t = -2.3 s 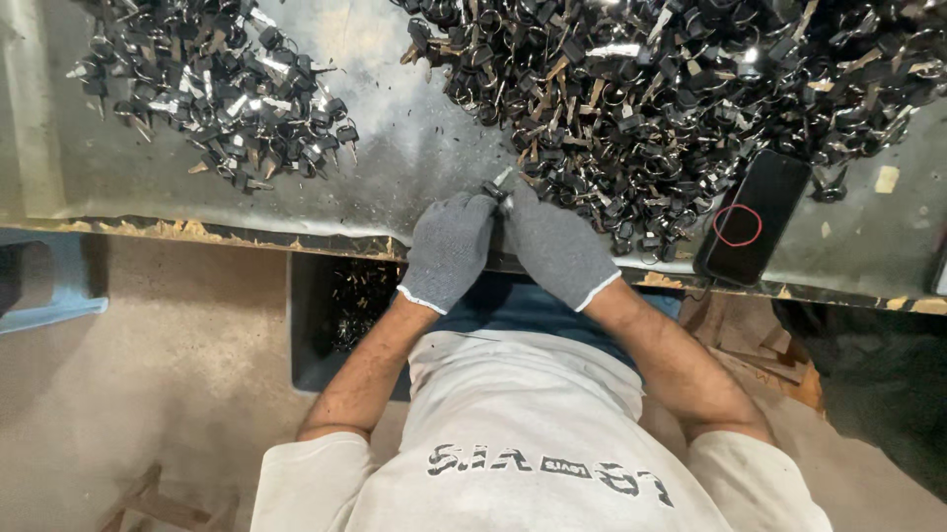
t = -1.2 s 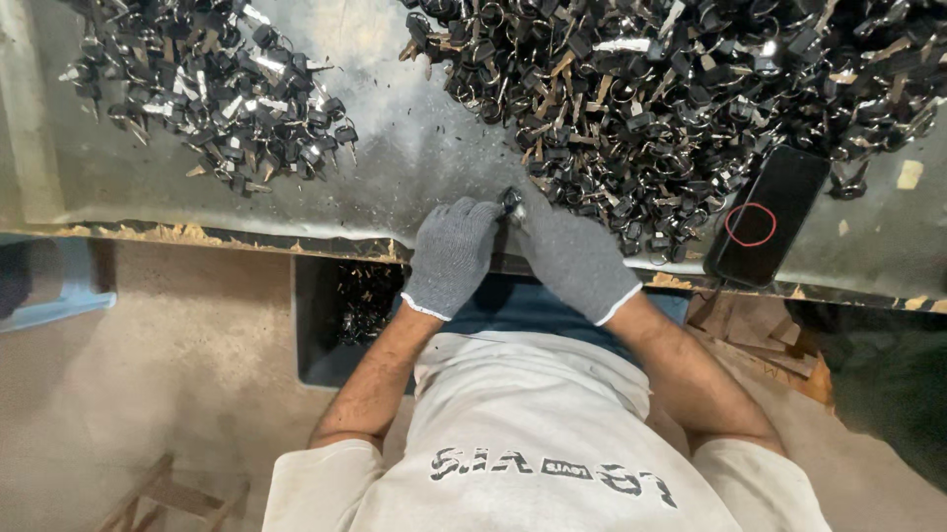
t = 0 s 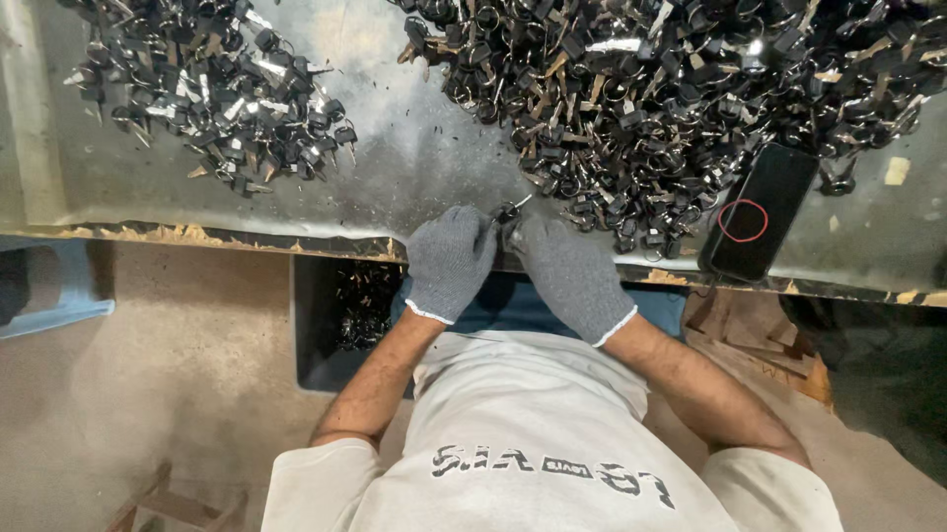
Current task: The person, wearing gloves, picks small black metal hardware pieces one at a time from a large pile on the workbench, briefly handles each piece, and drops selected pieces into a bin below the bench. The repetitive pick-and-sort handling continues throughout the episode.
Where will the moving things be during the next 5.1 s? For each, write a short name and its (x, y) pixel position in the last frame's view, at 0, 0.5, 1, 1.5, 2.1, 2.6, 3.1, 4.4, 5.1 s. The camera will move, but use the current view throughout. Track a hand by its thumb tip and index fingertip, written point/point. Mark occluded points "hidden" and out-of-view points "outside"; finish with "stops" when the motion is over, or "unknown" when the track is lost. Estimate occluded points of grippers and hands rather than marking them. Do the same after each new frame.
left hand: (494, 230)/(481, 228) (499, 236)/(486, 238) (517, 132)/(527, 128) (494, 199)/(493, 163) (485, 226)/(485, 211) (496, 219)/(479, 175) (487, 221)/(487, 207) (488, 223)/(488, 206) (487, 224)/(497, 200)
right hand: (523, 252)/(536, 238) (519, 232)/(526, 214) (518, 239)/(535, 220) (521, 247)/(529, 189) (519, 221)/(526, 195) (520, 234)/(528, 178) (514, 228)/(524, 176) (514, 231)/(533, 203) (515, 231)/(520, 184)

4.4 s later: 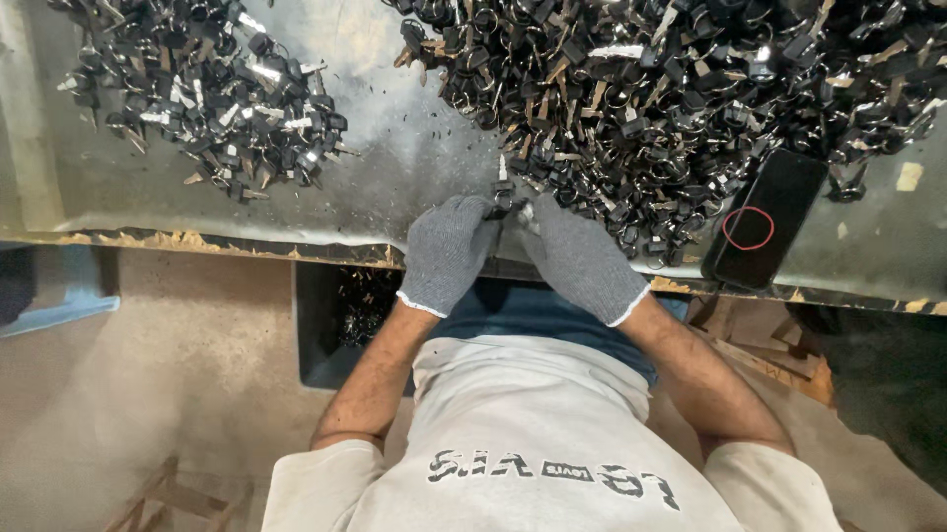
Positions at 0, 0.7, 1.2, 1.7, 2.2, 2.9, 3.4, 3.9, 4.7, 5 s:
black-headed keys on a ring: (502, 194) (500, 190) (502, 191) (508, 210) (492, 205) (479, 201) (484, 199) (491, 199) (496, 197) (495, 189)
small metal trimming blade: (525, 214) (517, 215) (510, 216) (508, 231) (525, 221) (514, 231) hidden hidden hidden hidden
left hand: (488, 226)/(488, 209) (488, 227)/(498, 203) (487, 227)/(484, 215) (496, 244)/(490, 244) (497, 240)/(481, 248) (486, 221)/(472, 191) (481, 229)/(480, 215) (483, 228)/(483, 212) (483, 221)/(486, 204) (471, 223)/(481, 183)
right hand: (515, 234)/(534, 206) (515, 234)/(521, 186) (509, 235)/(519, 172) (514, 237)/(527, 228) (518, 234)/(536, 211) (514, 251)/(531, 235) (519, 236)/(526, 220) (513, 232)/(527, 219) (518, 210)/(519, 187) (506, 231)/(514, 210)

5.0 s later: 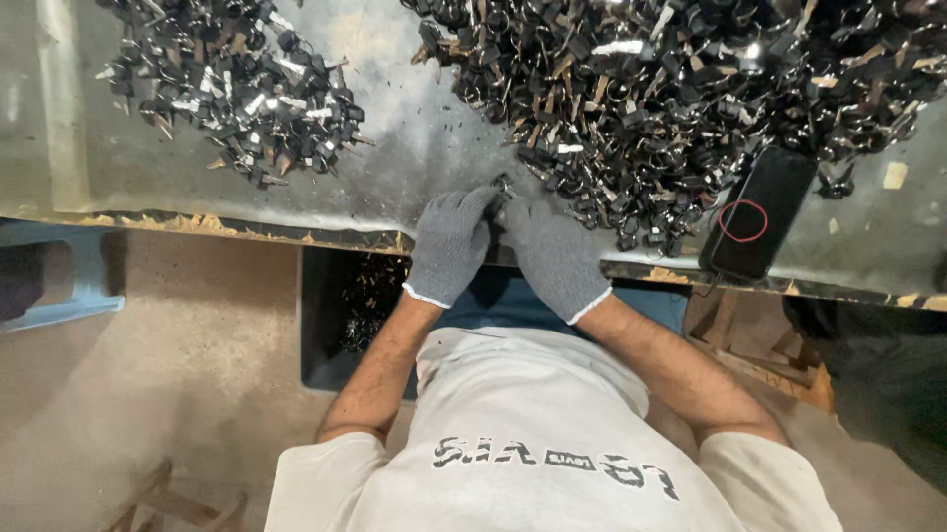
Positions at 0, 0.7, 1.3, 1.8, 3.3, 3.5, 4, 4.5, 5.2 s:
black-headed keys on a ring: (502, 188) (507, 215) (418, 155) (361, 142) stops
black-headed keys on a ring: hidden hidden hidden (470, 170) (523, 212) (516, 202) (503, 195) (505, 199) (509, 185)
small metal trimming blade: hidden hidden (523, 217) (523, 230) (531, 232) (539, 228) (518, 210) (528, 217) hidden
left hand: (478, 219)/(489, 180) (491, 230)/(482, 229) (455, 189)/(448, 193) (466, 201)/(451, 172) (509, 228)/(510, 202) (498, 221)/(503, 200) (495, 216)/(489, 191) (500, 212)/(503, 190) (496, 216)/(499, 199)
right hand: (511, 228)/(519, 208) (524, 240)/(529, 219) (516, 228)/(524, 174) (525, 249)/(541, 228) (526, 255)/(544, 212) (531, 249)/(544, 210) (511, 228)/(527, 193) (526, 240)/(539, 205) (532, 218)/(531, 183)

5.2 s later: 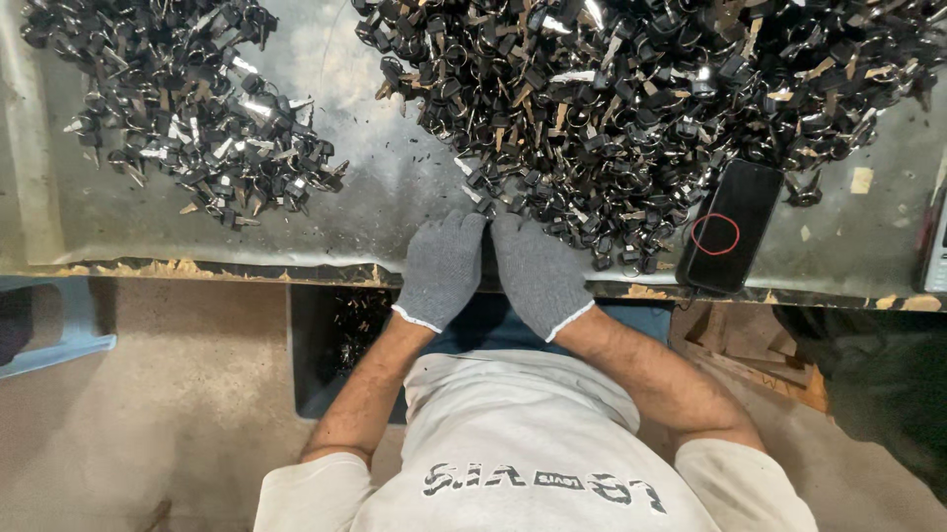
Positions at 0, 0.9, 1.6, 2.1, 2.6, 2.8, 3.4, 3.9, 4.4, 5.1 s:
black-headed keys on a ring: (485, 208) (489, 228) (492, 218) (492, 218) (492, 219) (492, 213) (495, 237) (505, 252) (483, 231) (500, 222)
small metal trimming blade: hidden (511, 241) (501, 232) (504, 232) (498, 238) (495, 240) hidden hidden (537, 257) (513, 231)
left hand: (474, 239)/(477, 223) (478, 240)/(476, 219) (478, 246)/(481, 230) (478, 249)/(484, 232) (474, 250)/(484, 221) (477, 253)/(488, 223) (483, 258)/(475, 256) (495, 284)/(482, 260) (488, 248)/(476, 218) (471, 253)/(477, 232)
right hand: (511, 240)/(507, 205) (510, 262)/(517, 229) (500, 255)/(505, 222) (497, 255)/(509, 241) (507, 258)/(514, 246) (491, 263)/(504, 240) (500, 262)/(514, 252) (516, 271)/(529, 238) (529, 277)/(544, 235) (498, 250)/(513, 233)

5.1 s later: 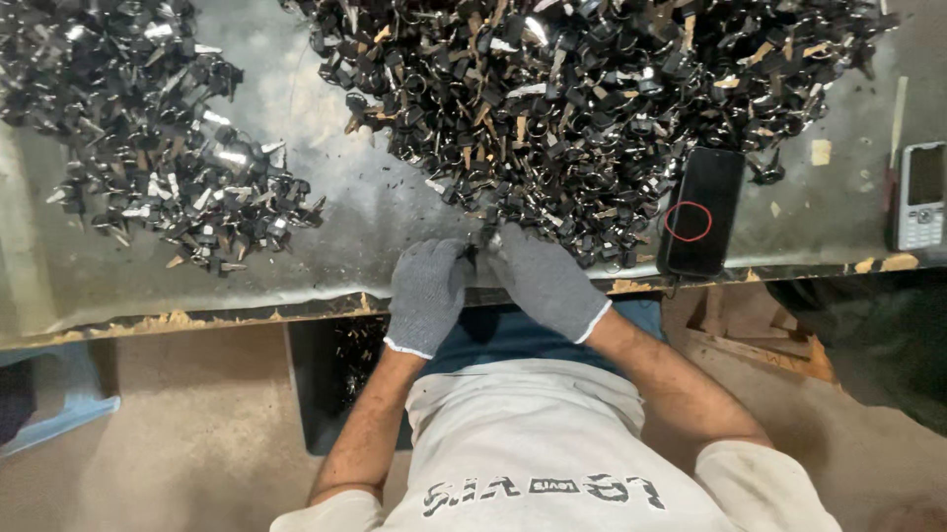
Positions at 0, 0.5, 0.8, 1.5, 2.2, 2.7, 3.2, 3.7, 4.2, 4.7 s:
black-headed keys on a ring: (482, 235) (474, 240) (476, 237) (485, 253) (358, 226) hidden hidden hidden hidden hidden
small metal trimming blade: (496, 242) hidden hidden hidden (491, 268) (500, 261) (487, 250) (490, 248) stops
left hand: (458, 269)/(461, 248) (456, 261)/(459, 246) (454, 266)/(471, 236) (468, 274)/(459, 273) (405, 251)/(395, 251) (465, 255)/(450, 228) (462, 255)/(461, 243) (463, 257)/(465, 244) (465, 260)/(468, 245) (465, 258)/(445, 219)
right hand: (484, 263)/(497, 245) (494, 262)/(496, 251) (487, 272)/(493, 257) (498, 278)/(506, 260) (493, 276)/(503, 257) (505, 283)/(518, 259) (489, 269)/(503, 251) (494, 256)/(501, 255) (505, 256)/(513, 247) (490, 259)/(506, 230)

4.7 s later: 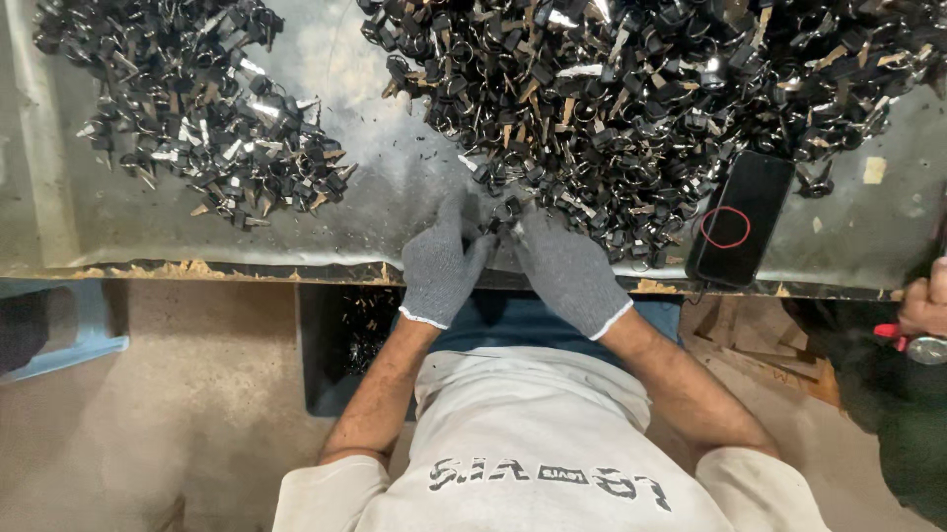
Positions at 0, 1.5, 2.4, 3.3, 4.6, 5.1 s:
left hand: (487, 239)/(472, 197) (485, 242)/(482, 234) (487, 254)/(499, 227) (490, 254)/(495, 240) (486, 242)/(487, 229) (481, 243)/(485, 211)
right hand: (511, 243)/(532, 216) (513, 260)/(520, 238) (521, 259)/(532, 254) (519, 250)/(531, 236) (517, 243)/(523, 232) (516, 253)/(522, 207)

